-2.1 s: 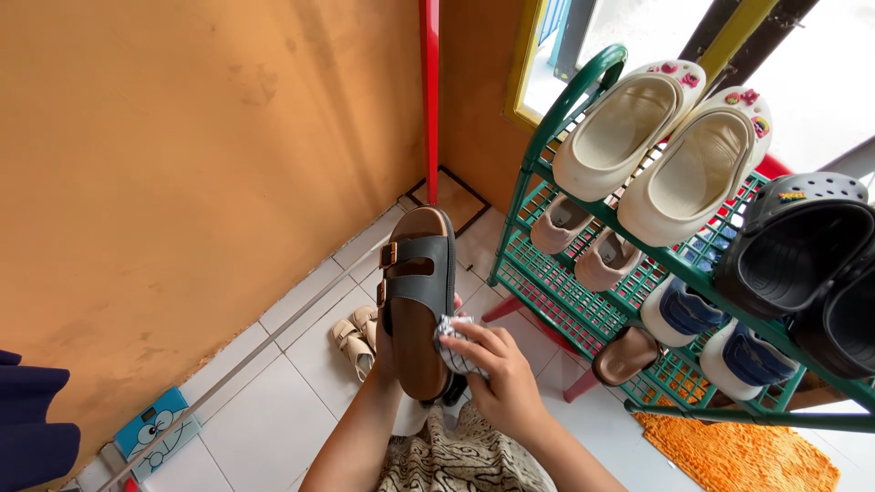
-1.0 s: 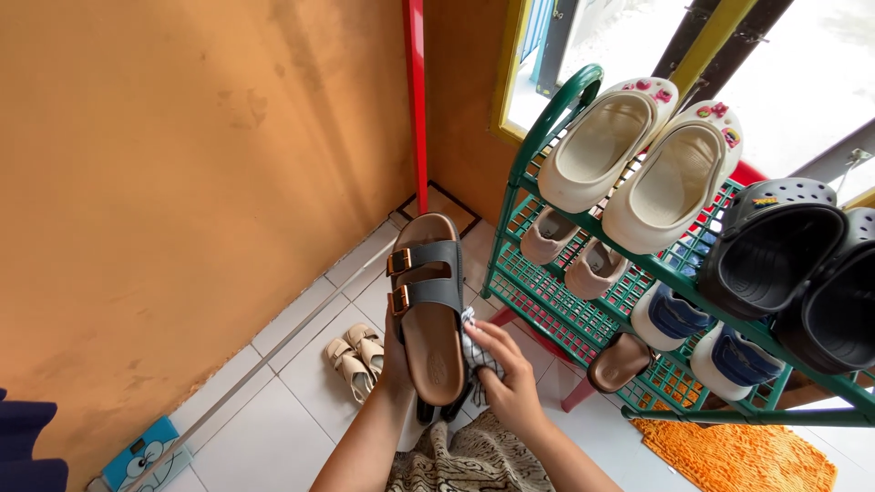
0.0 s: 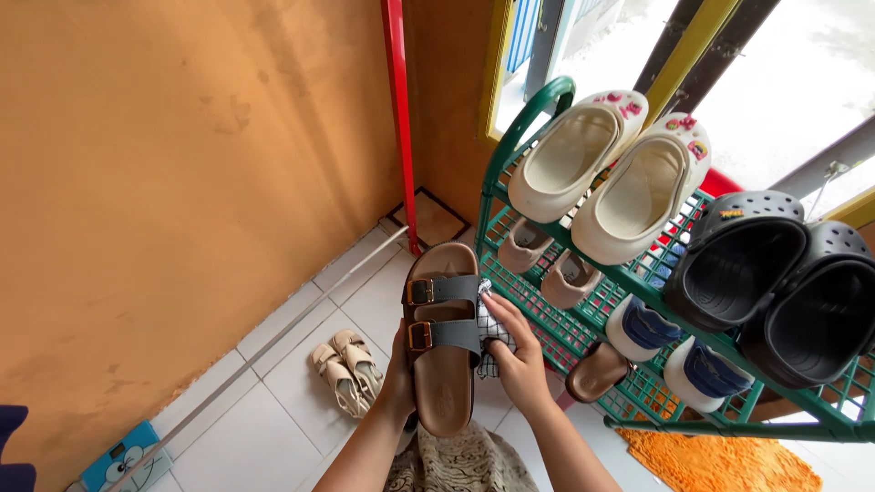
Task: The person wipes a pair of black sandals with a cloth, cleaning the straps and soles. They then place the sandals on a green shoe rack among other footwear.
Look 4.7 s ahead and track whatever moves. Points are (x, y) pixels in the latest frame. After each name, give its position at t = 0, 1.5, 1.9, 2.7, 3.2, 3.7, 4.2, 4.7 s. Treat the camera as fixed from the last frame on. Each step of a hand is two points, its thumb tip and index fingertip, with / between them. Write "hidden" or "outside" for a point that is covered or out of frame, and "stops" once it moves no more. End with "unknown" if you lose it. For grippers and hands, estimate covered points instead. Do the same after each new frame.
black two-strap buckle sandal: (443, 338) (407, 310) (378, 305) (401, 314) (406, 326) (407, 328) (406, 340) (409, 326)
checkered cloth: (491, 329) (446, 265) (419, 326) (438, 258) (425, 249) (423, 254) (407, 278) (436, 259)
left hand: (402, 323)/(439, 316) (368, 296)/(411, 297) (338, 298)/(383, 285) (367, 308)/(405, 301) (372, 323)/(403, 323) (379, 319)/(404, 324) (390, 338)/(410, 309) (398, 351)/(398, 302)
right hand: (496, 344)/(481, 302) (451, 285)/(437, 234) (426, 346)/(402, 305) (459, 284)/(420, 265) (442, 277)/(408, 273) (442, 281)/(408, 279) (432, 318)/(379, 302) (469, 277)/(422, 272)

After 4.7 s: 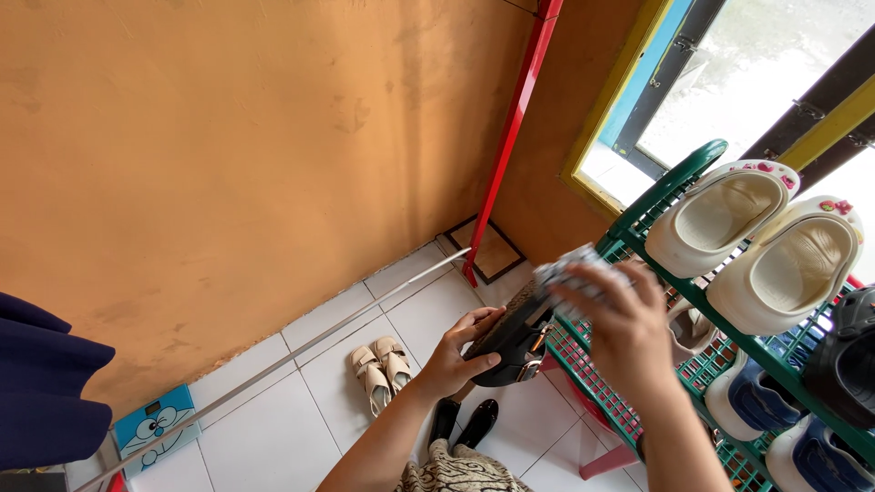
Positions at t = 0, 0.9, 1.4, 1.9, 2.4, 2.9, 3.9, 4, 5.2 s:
black two-strap buckle sandal: (511, 339) (471, 313) (454, 294) (445, 295) (413, 283) (424, 291) (417, 291) (419, 295) (433, 313)
checkered cloth: (574, 280) (523, 353) (488, 301) (468, 342) (454, 340) (479, 332) (468, 359) (490, 357) (491, 375)
left hand: (499, 361)/(501, 313) (440, 314)/(477, 305) (443, 312)/(450, 275) (431, 309)/(423, 278) (379, 300)/(415, 281) (387, 295)/(425, 276) (380, 299)/(412, 282) (381, 298)/(416, 279) (391, 303)/(463, 299)
right hand: (604, 306)/(559, 290) (525, 361)/(510, 331) (486, 330)/(478, 295) (466, 373)/(451, 349) (452, 366)/(432, 344) (484, 354)/(473, 320) (500, 384)/(457, 372) (507, 379)/(479, 367) (489, 382)/(475, 357)

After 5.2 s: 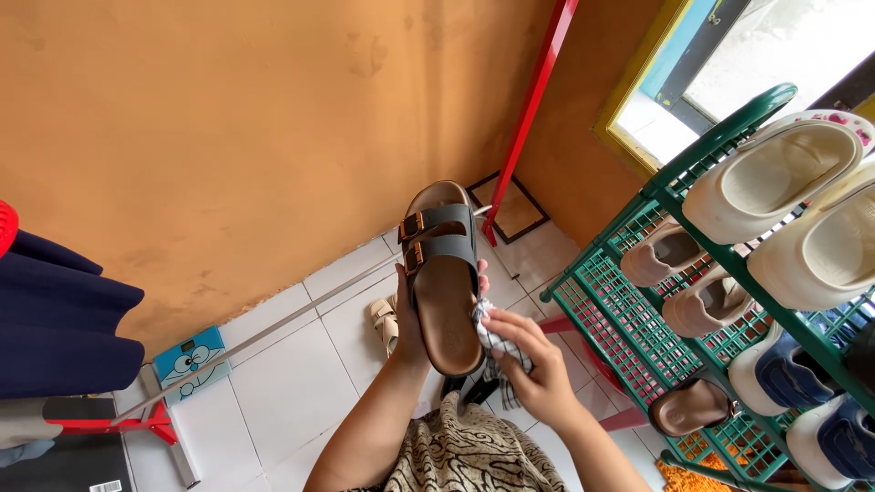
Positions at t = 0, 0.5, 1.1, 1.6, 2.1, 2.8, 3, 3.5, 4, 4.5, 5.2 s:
black two-strap buckle sandal: (443, 277) (457, 293) (441, 279) (468, 298) (476, 312) (478, 293) (502, 301) (567, 362) (626, 379) (632, 357) (633, 337)
checkered cloth: (499, 344) (542, 282) (494, 343) (511, 301) (534, 271) (533, 370) (541, 406) (539, 470) (570, 473) (584, 425) (592, 375)
left hand: (400, 265)/(475, 264) (419, 267)/(470, 277) (399, 267)/(435, 268) (427, 278)/(480, 281) (436, 283)/(459, 297) (434, 283)/(466, 282) (452, 289)/(479, 289) (528, 334)/(547, 340) (550, 441)/(574, 382) (566, 386)/(589, 383) (583, 344)/(603, 342)
right hand: (496, 351)/(482, 325) (532, 278)/(530, 246) (490, 352)/(476, 330) (540, 325)/(495, 314) (539, 294)/(518, 271) (523, 377)/(516, 358) (521, 386)/(527, 390) (535, 436)/(532, 421) (577, 437)/(573, 429) (598, 400)/(598, 396) (621, 357)/(625, 363)

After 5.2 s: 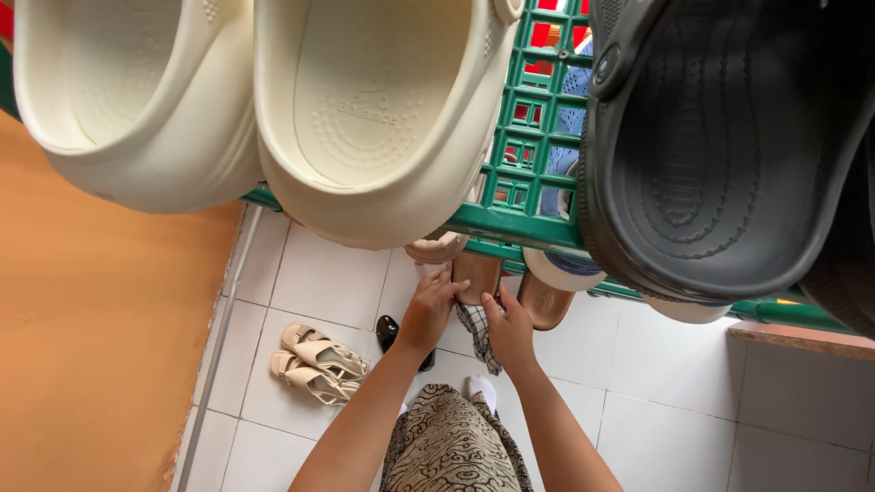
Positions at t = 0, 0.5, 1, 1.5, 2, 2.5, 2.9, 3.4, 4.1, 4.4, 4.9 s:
black two-strap buckle sandal: (544, 299) (544, 299) (544, 299) (546, 309) (547, 317) (511, 388) (438, 415) (272, 473) outside outside outside
checkered cloth: (477, 332) (477, 340) (556, 385) (553, 359) (537, 405) outside outside outside outside outside outside
left hand: (455, 296)/(467, 284) (453, 288)/(469, 270) (503, 333)/(514, 319) (527, 310)/(508, 275) (518, 359)/(510, 315) (481, 457)/(466, 383) (421, 483)/(417, 415) (232, 443)/(314, 410) outside/(112, 460) outside/(168, 432) outside/(152, 430)
right hand: (487, 292)/(504, 282) (480, 300)/(494, 288) (563, 331)/(553, 354) (539, 311)/(535, 299) (534, 361)/(533, 354) (494, 455)/(492, 438) (445, 476)/(445, 448) outside/(350, 480) outside outside outside

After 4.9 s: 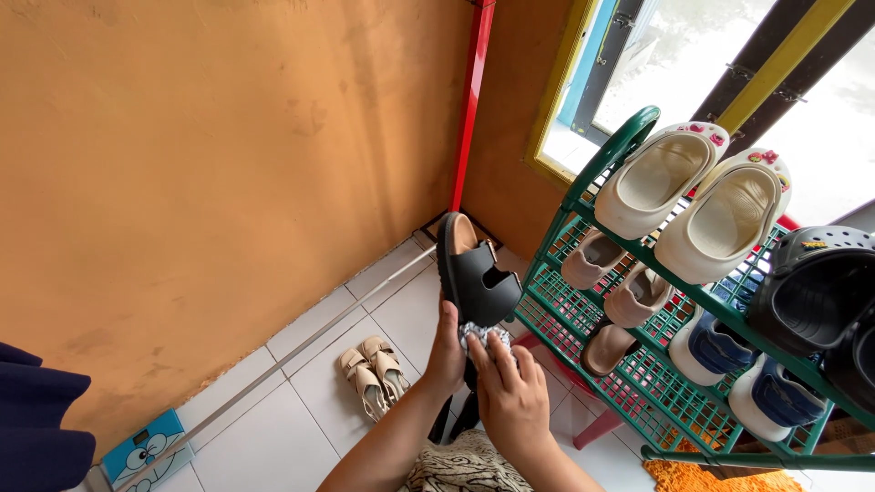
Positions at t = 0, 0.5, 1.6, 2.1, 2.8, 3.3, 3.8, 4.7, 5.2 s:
black two-strap buckle sandal: (477, 290) (482, 314) (496, 340) (494, 332) (489, 336) (482, 335) (474, 322) (469, 324) (465, 320)
checkered cloth: (483, 339) (492, 291) (530, 301) (543, 292) (541, 292) (538, 289) (528, 308) (528, 314) (527, 317)
left hand: (443, 301)/(456, 274) (463, 328)/(469, 288) (504, 406)/(505, 329) (505, 382)/(504, 327) (487, 391)/(501, 337) (470, 382)/(500, 343) (469, 358)/(479, 324) (465, 360)/(476, 320) (443, 345)/(496, 329)
right hand: (485, 365)/(473, 338) (490, 314)/(498, 274) (527, 326)/(500, 316) (551, 318)/(514, 306) (548, 311)/(513, 302) (548, 309)/(511, 297) (541, 331)/(510, 321) (545, 341)/(502, 325) (544, 341)/(507, 321)

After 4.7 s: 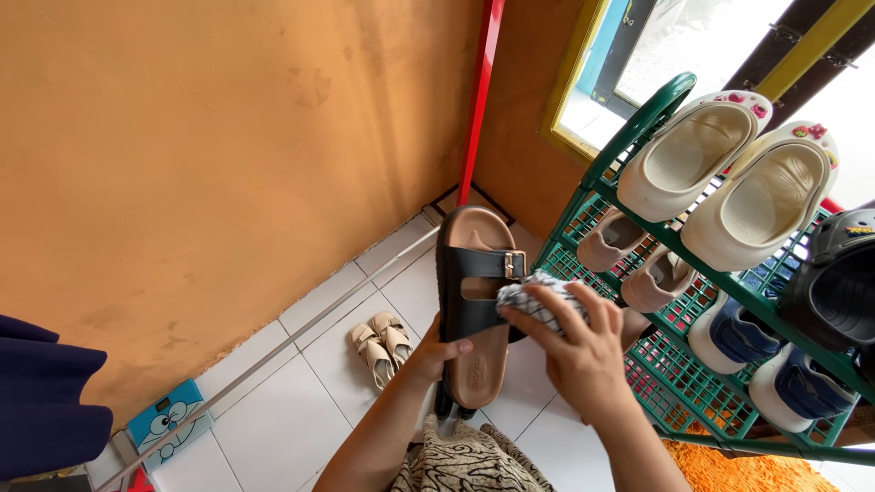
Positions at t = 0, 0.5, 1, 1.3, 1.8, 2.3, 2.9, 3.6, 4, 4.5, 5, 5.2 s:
black two-strap buckle sandal: (476, 306) (472, 302) (465, 305) (459, 306) (456, 319) (468, 326) (441, 303) (434, 305) (454, 309) (449, 311) (446, 301) (426, 294)
checkered cloth: (539, 298) (537, 302) (510, 300) (517, 330) (522, 268) (534, 288) (502, 336) (472, 361) (487, 310) (485, 324) (495, 306) (472, 347)
left hand: (471, 343)/(484, 302) (449, 328)/(504, 312) (440, 323)/(475, 297) (425, 316)/(472, 302) (436, 325)/(450, 303) (460, 332)/(468, 314) (426, 307)/(441, 289) (422, 308)/(436, 302) (440, 315)/(461, 306) (435, 316)/(458, 304) (444, 298)/(447, 283) (428, 294)/(431, 285)
right hand: (555, 326)/(511, 309) (555, 326)/(516, 305) (532, 323)/(493, 308) (539, 348)/(500, 337) (527, 283)/(511, 254) (540, 305)/(528, 275) (532, 343)/(496, 320) (489, 374)/(460, 357) (499, 340)/(475, 318) (506, 349)/(477, 327) (504, 316)/(492, 288) (480, 346)/(465, 325)

